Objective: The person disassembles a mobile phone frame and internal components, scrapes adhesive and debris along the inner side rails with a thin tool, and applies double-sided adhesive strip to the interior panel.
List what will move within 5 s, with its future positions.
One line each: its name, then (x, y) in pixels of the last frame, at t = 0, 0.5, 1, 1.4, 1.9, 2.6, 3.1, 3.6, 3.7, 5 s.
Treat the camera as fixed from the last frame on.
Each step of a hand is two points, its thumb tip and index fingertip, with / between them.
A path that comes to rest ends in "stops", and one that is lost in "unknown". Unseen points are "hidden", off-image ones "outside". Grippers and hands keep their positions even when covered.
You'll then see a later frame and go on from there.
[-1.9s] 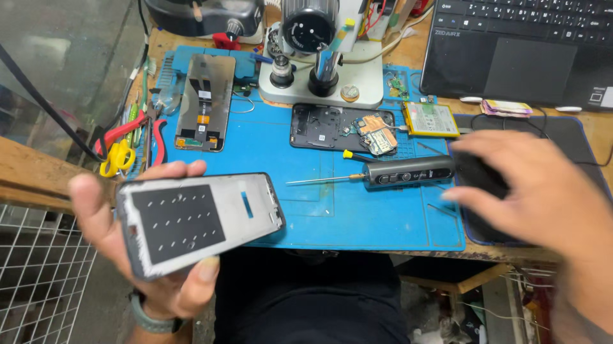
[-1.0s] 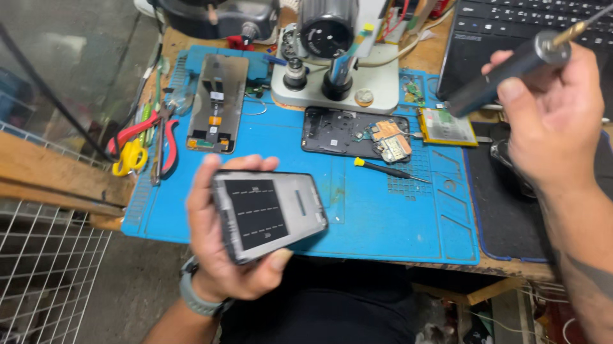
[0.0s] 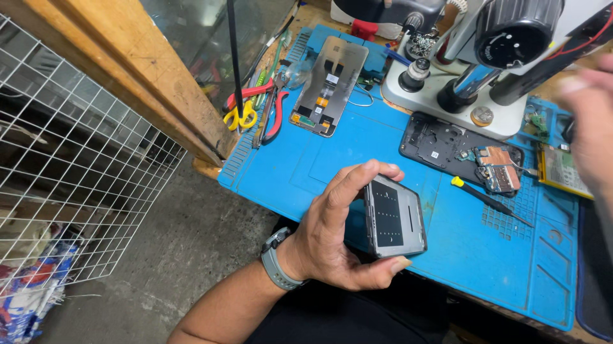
phone mid-frame: (396, 217) (379, 326) (359, 325) (348, 334) (434, 291) (389, 227) (411, 218) (425, 194) (423, 192) (416, 182)
thin metal scraper knife: (263, 119) (263, 119) (345, 169) (419, 213) (524, 276) (502, 212) (491, 187) (486, 194) (492, 201) (479, 204)
left hand: (401, 262)/(366, 170) outside (260, 330)/(325, 301) outside/(309, 308) (422, 303)/(445, 276) (398, 260)/(368, 191) (423, 256)/(417, 172) (429, 245)/(423, 162) (430, 244)/(424, 163) (410, 234)/(410, 158)
right hand: (538, 83)/(567, 57) (308, 165)/(285, 150) (281, 172)/(270, 159) (305, 180)/(299, 158) (524, 306)/(526, 283) (511, 225)/(502, 208) (490, 191)/(479, 175) (469, 205)/(451, 182) (466, 217)/(450, 195) (430, 209)/(429, 198)

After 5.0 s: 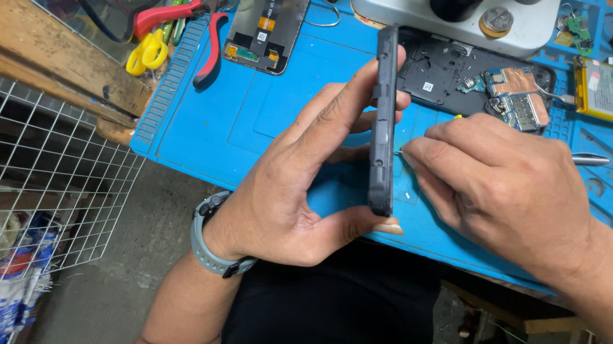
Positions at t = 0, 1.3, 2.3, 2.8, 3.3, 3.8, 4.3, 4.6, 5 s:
phone mid-frame: (384, 122) (382, 115) (380, 148) (371, 146) (368, 148) (389, 225) (394, 223) (390, 219) (391, 225)
thin metal scraper knife: (500, 157) (493, 178) (500, 145) (497, 160) (494, 158) (504, 157) (513, 167) stops
left hand: (380, 218)/(367, 72) (375, 209)/(366, 73) (371, 191)/(368, 90) (373, 195)/(376, 105) (376, 200)/(383, 120) (378, 221)/(405, 180) (395, 232)/(407, 237) (390, 235)/(411, 244) (398, 248)/(412, 249)
right hand: (419, 171)/(416, 152) (409, 189)/(405, 172) (418, 146)/(421, 134) (422, 153)/(425, 139) (420, 159)/(420, 147) (427, 147)/(435, 135) (420, 172)/(427, 158) (420, 172)/(427, 155) (424, 171)/(427, 152)

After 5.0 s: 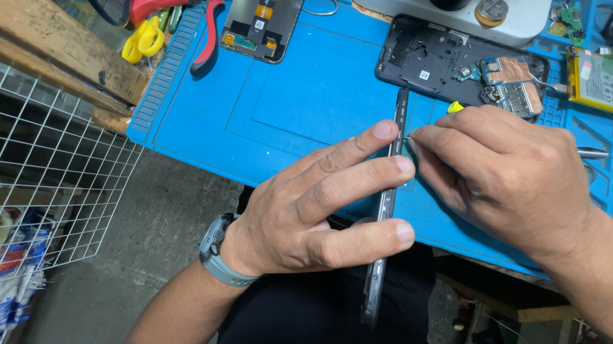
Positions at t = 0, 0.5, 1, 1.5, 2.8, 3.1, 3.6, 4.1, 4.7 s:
phone mid-frame: (386, 205) (389, 206) (395, 226) (392, 223) (385, 230) (379, 226) (381, 194) (381, 184) (376, 182)
thin metal scraper knife: (506, 146) (507, 145) (509, 151) (505, 147) (506, 169) (503, 211) (515, 133) (543, 123) (507, 116)
left hand: (393, 230)/(407, 226) (393, 227)/(409, 229) (381, 232)/(405, 264) (379, 226)/(399, 256) (381, 333)/(400, 272) (387, 325)/(394, 266) (391, 294)/(397, 218) (392, 288)/(395, 209) (384, 285)/(389, 209)
right hand: (420, 156)/(422, 137) (422, 157)/(423, 136) (424, 158)/(428, 147) (423, 157)/(428, 142) (422, 184)/(417, 166) (416, 222)/(407, 197) (429, 128)/(433, 120) (447, 140)/(431, 116) (415, 113)/(422, 104)

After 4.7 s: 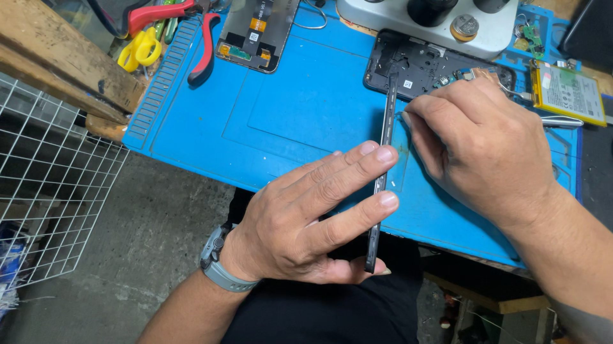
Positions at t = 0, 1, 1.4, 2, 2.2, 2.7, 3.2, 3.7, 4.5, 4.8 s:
phone mid-frame: (381, 176) (380, 192) (377, 198) (379, 186) (378, 187) (375, 196) (372, 201) (370, 178) (361, 192) (365, 195)
thin metal scraper knife: (488, 118) (482, 186) (474, 233) (487, 145) (485, 145) (481, 210) (478, 243) (482, 125) (463, 235) (479, 191)
left hand: (390, 269)/(397, 196) (380, 291)/(395, 217) (379, 299)/(392, 228) (388, 284)/(396, 214) (384, 282)/(385, 215) (376, 295)/(382, 222) (377, 298)/(390, 227) (386, 279)/(386, 202) (373, 293)/(374, 216) (377, 291)/(380, 218)
right hand: (410, 116)/(417, 108) (407, 191)/(402, 170) (403, 242)/(396, 216) (409, 131)/(419, 128) (406, 131)/(413, 125) (401, 209)/(400, 187) (412, 230)/(406, 208) (408, 125)/(412, 116) (405, 256)/(391, 233) (409, 184)/(406, 172)

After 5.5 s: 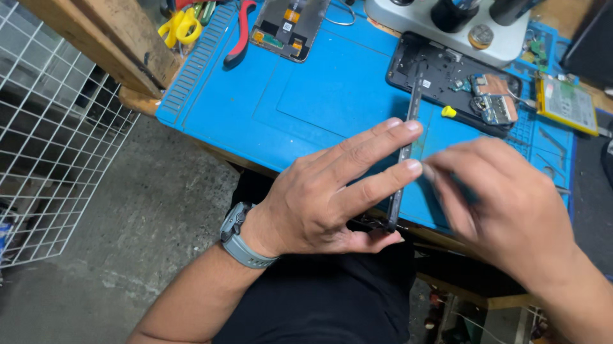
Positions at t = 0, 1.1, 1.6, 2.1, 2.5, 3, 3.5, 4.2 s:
phone mid-frame: (406, 149) (399, 156) (395, 154) (396, 155) (402, 157) (403, 157) (404, 161) (403, 163)
thin metal scraper knife: (490, 178) (481, 213) (478, 231) (493, 182) (501, 136) (497, 138) (502, 147) (482, 264)
left hand: (400, 240)/(415, 168) (391, 243)/(410, 174) (380, 236)/(408, 170) (384, 235)/(404, 177) (389, 240)/(410, 177) (389, 239)/(409, 178) (386, 245)/(412, 184) (384, 241)/(412, 188)
right hand: (431, 184)/(433, 166) (416, 210)/(419, 192) (415, 232)/(410, 212) (435, 197)/(421, 179) (426, 117)/(434, 112) (428, 122)/(433, 116) (428, 141)/(430, 132) (407, 265)/(401, 237)

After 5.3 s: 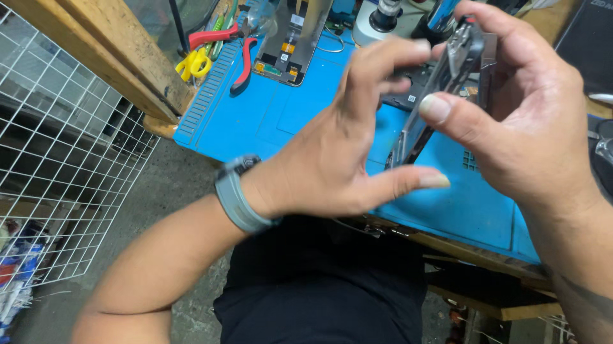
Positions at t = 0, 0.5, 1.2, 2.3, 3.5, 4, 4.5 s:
phone mid-frame: (436, 96) (380, 80) (377, 81) (376, 89) hidden hidden hidden
thin metal scraper knife: hidden hidden (455, 123) (451, 137) (456, 131) (452, 129) (453, 136)
left hand: (424, 187)/(411, 43) (382, 104)/outside (388, 65)/(390, 16) (378, 77)/(382, 77) unknown
right hand: (431, 109)/(460, 20) (459, 155)/(446, 109) (399, 130)/(403, 120) (391, 151)/(394, 139) (402, 139)/(402, 127) stops

